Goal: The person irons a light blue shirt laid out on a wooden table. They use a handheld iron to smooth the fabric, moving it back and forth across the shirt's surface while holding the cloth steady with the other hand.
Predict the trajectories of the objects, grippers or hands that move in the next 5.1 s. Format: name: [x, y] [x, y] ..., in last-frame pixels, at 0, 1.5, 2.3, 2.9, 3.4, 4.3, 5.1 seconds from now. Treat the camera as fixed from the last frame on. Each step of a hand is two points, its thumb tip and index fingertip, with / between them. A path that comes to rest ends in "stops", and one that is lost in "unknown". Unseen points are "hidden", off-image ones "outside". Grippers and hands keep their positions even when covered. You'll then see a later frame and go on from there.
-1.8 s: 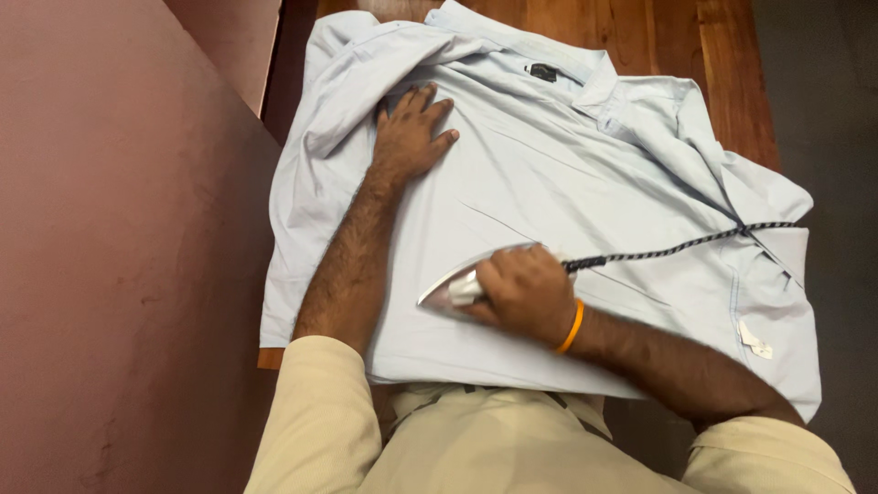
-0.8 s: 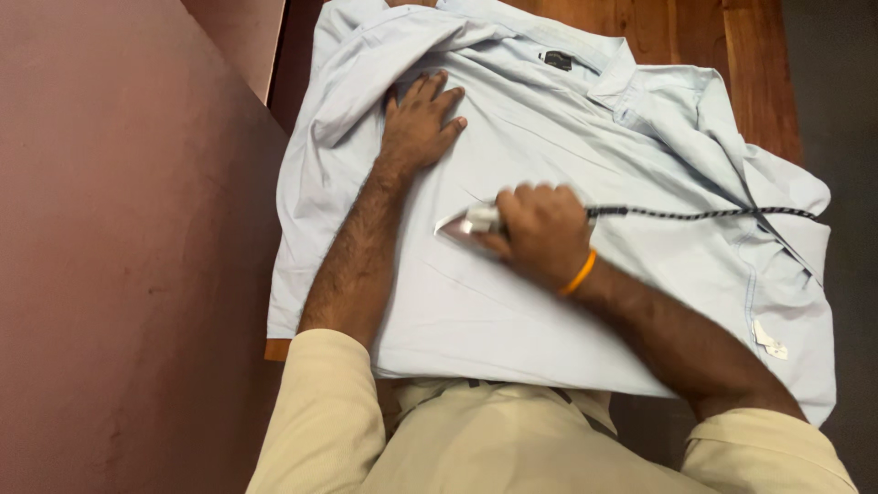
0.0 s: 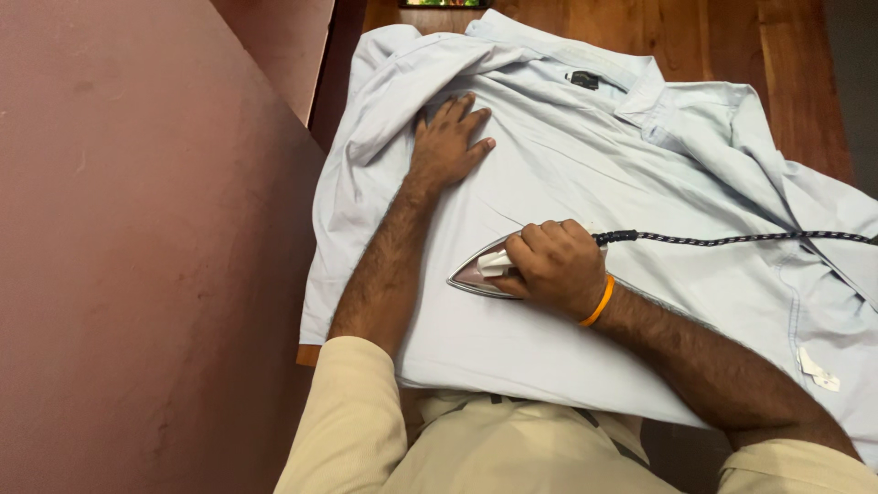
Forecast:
handheld iron with braided cord: [510, 268] [507, 286] [521, 221] stops
right hand: [486, 270]/[525, 255] [504, 313]/[522, 281] [513, 228]/[535, 188] stops

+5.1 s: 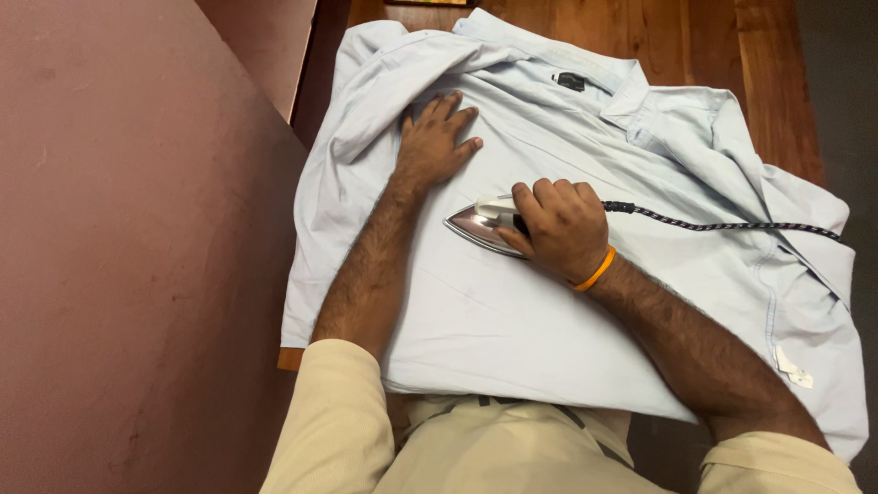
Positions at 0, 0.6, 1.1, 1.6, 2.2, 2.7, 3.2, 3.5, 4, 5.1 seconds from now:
handheld iron with braided cord: [506, 222] [523, 172] [487, 286] [498, 216] [507, 209] [468, 268] [516, 179] [493, 222] [471, 258] [468, 274]
right hand: [496, 230]/[519, 188] [505, 174]/[537, 149] [483, 311]/[492, 281] [480, 223]/[510, 198] [486, 225]/[514, 193] [456, 281]/[460, 255] [504, 187]/[519, 133] [480, 230]/[499, 209] [455, 270]/[475, 246] [459, 289]/[475, 264]

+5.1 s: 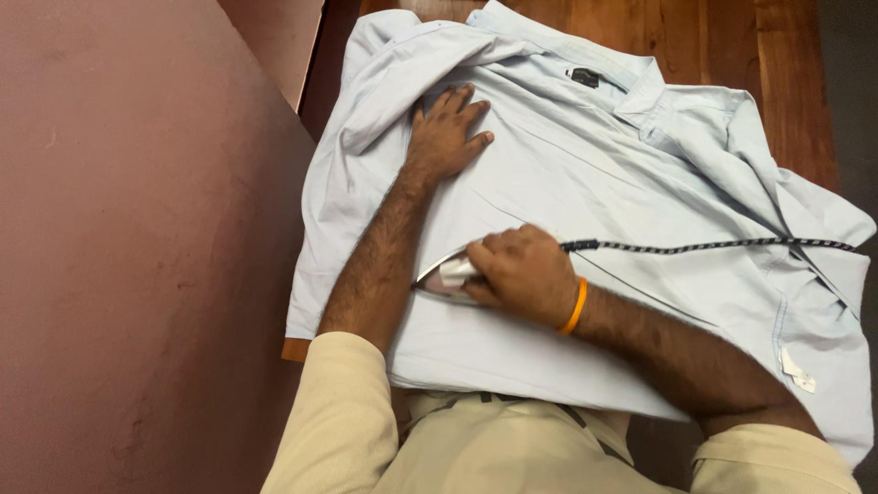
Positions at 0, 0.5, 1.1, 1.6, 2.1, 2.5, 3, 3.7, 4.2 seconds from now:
handheld iron with braided cord: [475, 272] [513, 201] [475, 271] [521, 190] [508, 212] [465, 328] [543, 167] [481, 313] [541, 157]
right hand: [465, 286]/[482, 262] [500, 203]/[529, 183] [467, 284]/[477, 257] [508, 192]/[535, 167] [490, 215]/[517, 194] [460, 357]/[453, 323] [530, 169]/[555, 139] [473, 342]/[484, 315] [535, 167]/[553, 112]

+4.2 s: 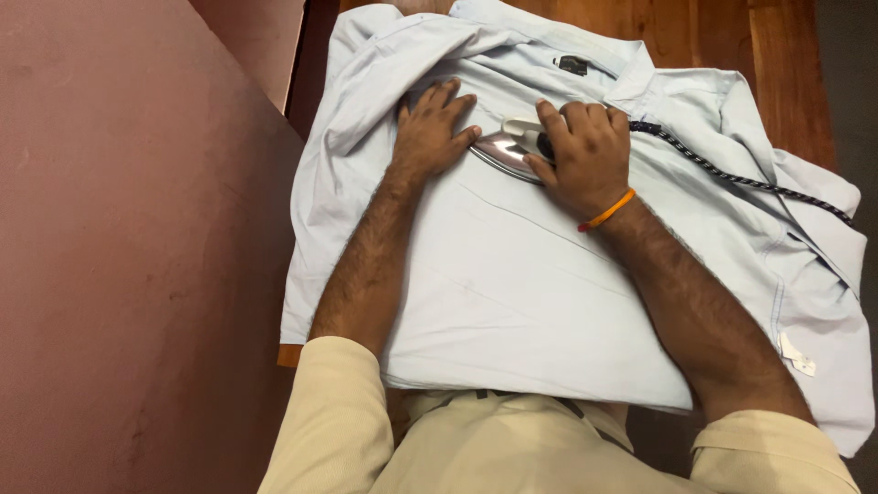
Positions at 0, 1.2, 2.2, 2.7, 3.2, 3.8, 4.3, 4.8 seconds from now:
handheld iron with braided cord: [530, 150] [527, 150] [529, 152] [528, 150] [530, 151] [470, 295] [480, 245] [492, 222]
right hand: [524, 159]/[539, 102] [523, 161]/[539, 108] [522, 163]/[540, 106] [523, 162]/[541, 107] [523, 161]/[540, 105] [463, 315]/[465, 289] [474, 254]/[482, 230] [484, 225]/[504, 209]

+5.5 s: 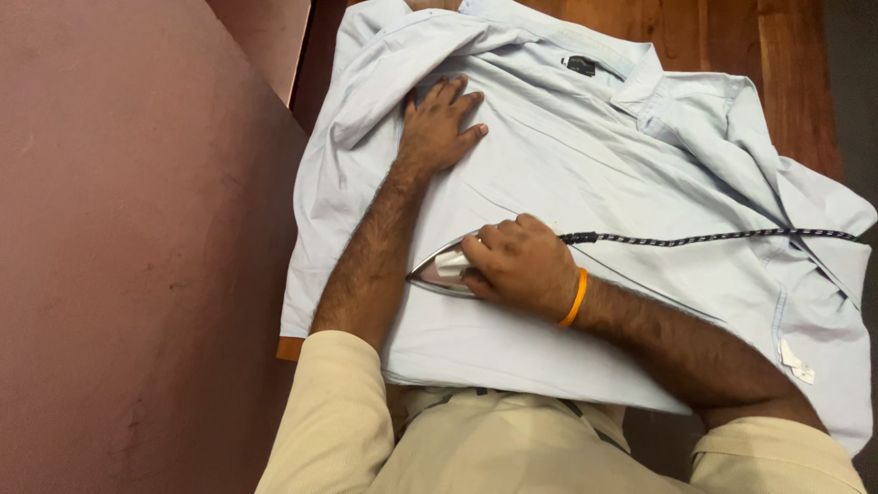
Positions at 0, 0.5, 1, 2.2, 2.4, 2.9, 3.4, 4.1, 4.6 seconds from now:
handheld iron with braided cord: [471, 265] [515, 186] [503, 215] [520, 237] [486, 300] [512, 207] [540, 170] [564, 197] [538, 259]
light blue shirt: [556, 220] [556, 220] [556, 220] [556, 220] [556, 220] [555, 241] [610, 246] [629, 233] [646, 184]
left hand: [483, 132]/[478, 96] [485, 132]/[478, 95] [484, 133]/[477, 94] [485, 132]/[479, 93] [484, 131]/[477, 93] [470, 131]/[461, 92] [470, 121]/[459, 83] [536, 126]/[521, 82] [532, 130]/[519, 88]
right hand: [469, 280]/[476, 252] [506, 193]/[531, 167] [492, 224]/[516, 203] [512, 247]/[533, 228] [485, 318]/[500, 297] [495, 212]/[528, 186] [515, 167]/[549, 143] [543, 204]/[577, 166] [524, 276]/[551, 254]

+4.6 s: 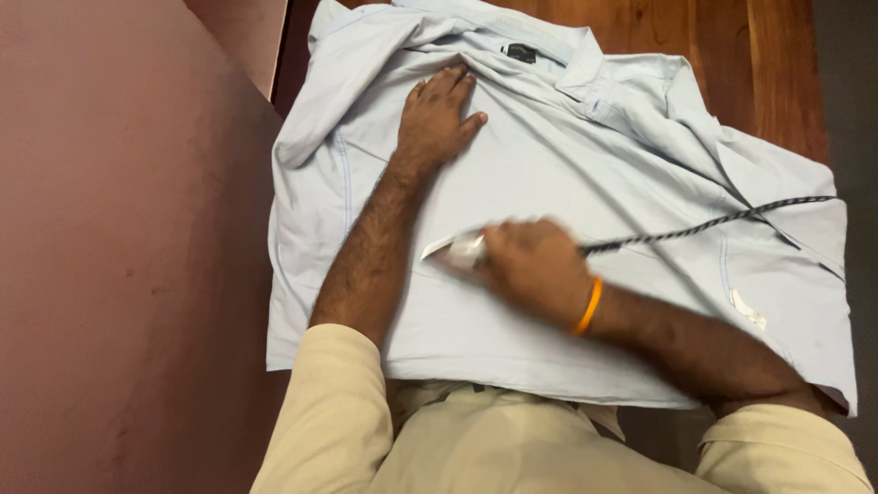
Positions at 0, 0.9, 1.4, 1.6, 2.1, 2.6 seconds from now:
handheld iron with braided cord: [486, 252] [535, 166] [476, 280] [482, 243] [509, 199] [474, 268]
right hand: [474, 270]/[498, 247] [522, 169]/[547, 135] [465, 303]/[467, 268] [463, 266]/[474, 214] [491, 214]/[521, 191] [464, 291]/[479, 259]

